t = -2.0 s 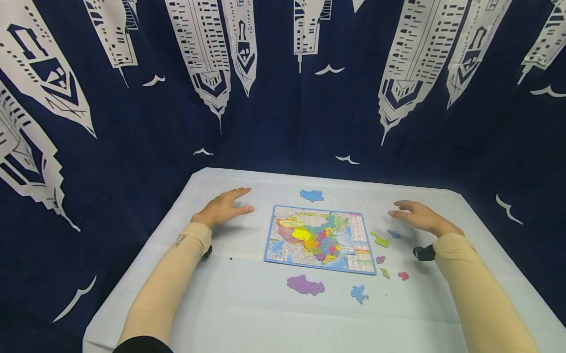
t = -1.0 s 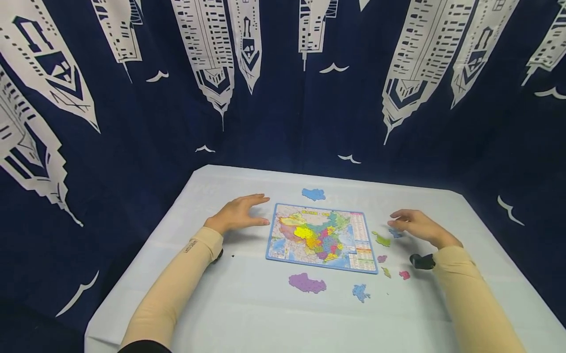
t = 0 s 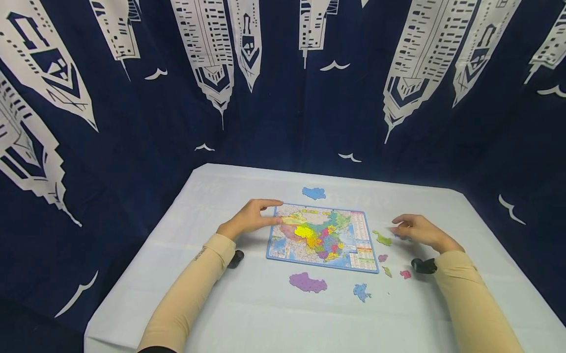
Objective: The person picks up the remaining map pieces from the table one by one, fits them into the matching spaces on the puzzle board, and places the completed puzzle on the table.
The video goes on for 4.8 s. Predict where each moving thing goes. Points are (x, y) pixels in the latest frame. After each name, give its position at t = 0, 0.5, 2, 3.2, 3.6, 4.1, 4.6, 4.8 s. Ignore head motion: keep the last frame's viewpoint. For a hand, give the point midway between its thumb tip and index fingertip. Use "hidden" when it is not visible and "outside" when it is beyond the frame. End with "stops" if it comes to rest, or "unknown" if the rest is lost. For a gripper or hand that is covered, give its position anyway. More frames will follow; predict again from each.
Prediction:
left hand: (288, 213) (289, 224) (287, 238) stops
right hand: (397, 227) (397, 231) (394, 239) (394, 242) stops

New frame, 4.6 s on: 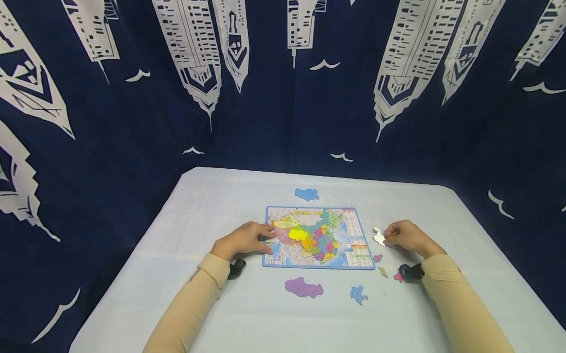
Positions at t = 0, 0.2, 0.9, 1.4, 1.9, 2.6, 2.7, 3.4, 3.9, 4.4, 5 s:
light green map puzzle piece: (378, 237) (379, 236) (379, 237) (379, 236) (378, 235) (374, 230) (373, 230) (368, 226) (363, 223) (359, 219) (354, 217)
right hand: (391, 242) (391, 241) (390, 240) (390, 237) (388, 233) (383, 229) (382, 228) (379, 224) (373, 221) (369, 217) (364, 215)

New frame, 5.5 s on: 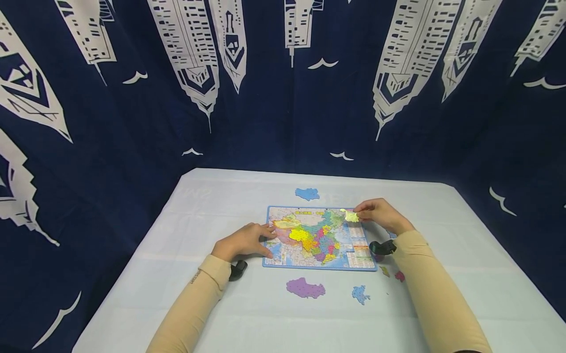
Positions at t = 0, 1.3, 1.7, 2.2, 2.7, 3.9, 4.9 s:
light green map puzzle piece: (351, 216) (342, 215) (340, 214) stops
right hand: (362, 214) (352, 211) (350, 210) (349, 211) stops

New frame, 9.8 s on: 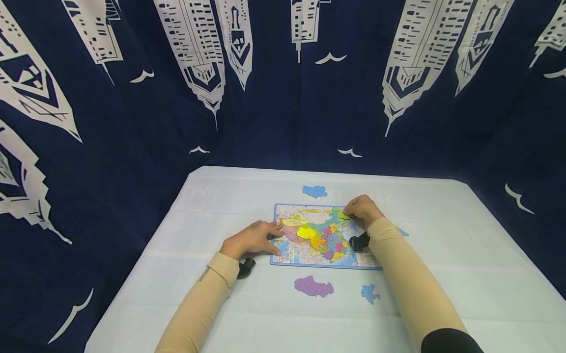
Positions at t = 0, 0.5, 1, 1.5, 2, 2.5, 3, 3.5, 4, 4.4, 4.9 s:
right hand: (351, 213) (350, 212) (351, 213) (352, 213) (356, 210) (365, 210) (376, 210) (389, 215) (405, 222) (411, 227) (413, 232)

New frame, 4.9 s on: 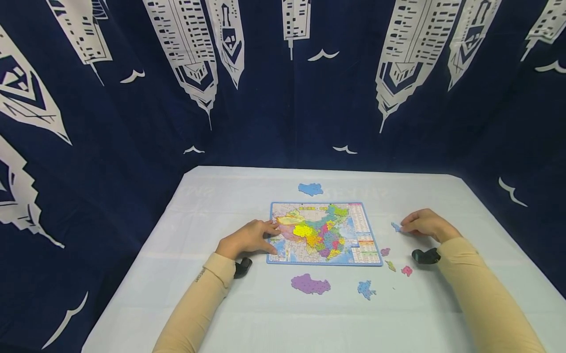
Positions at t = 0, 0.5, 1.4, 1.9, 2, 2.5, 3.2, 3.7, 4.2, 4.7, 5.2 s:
small blue map puzzle piece: (397, 227) (397, 227) (396, 227) (396, 227) (395, 227) (395, 226) (392, 225) (390, 223) (388, 221) (383, 220) (377, 218)
right hand: (408, 228) (407, 229) (407, 231) (407, 231) (406, 230) (405, 228) (403, 224) (401, 221) (398, 219) (392, 218) (385, 216)

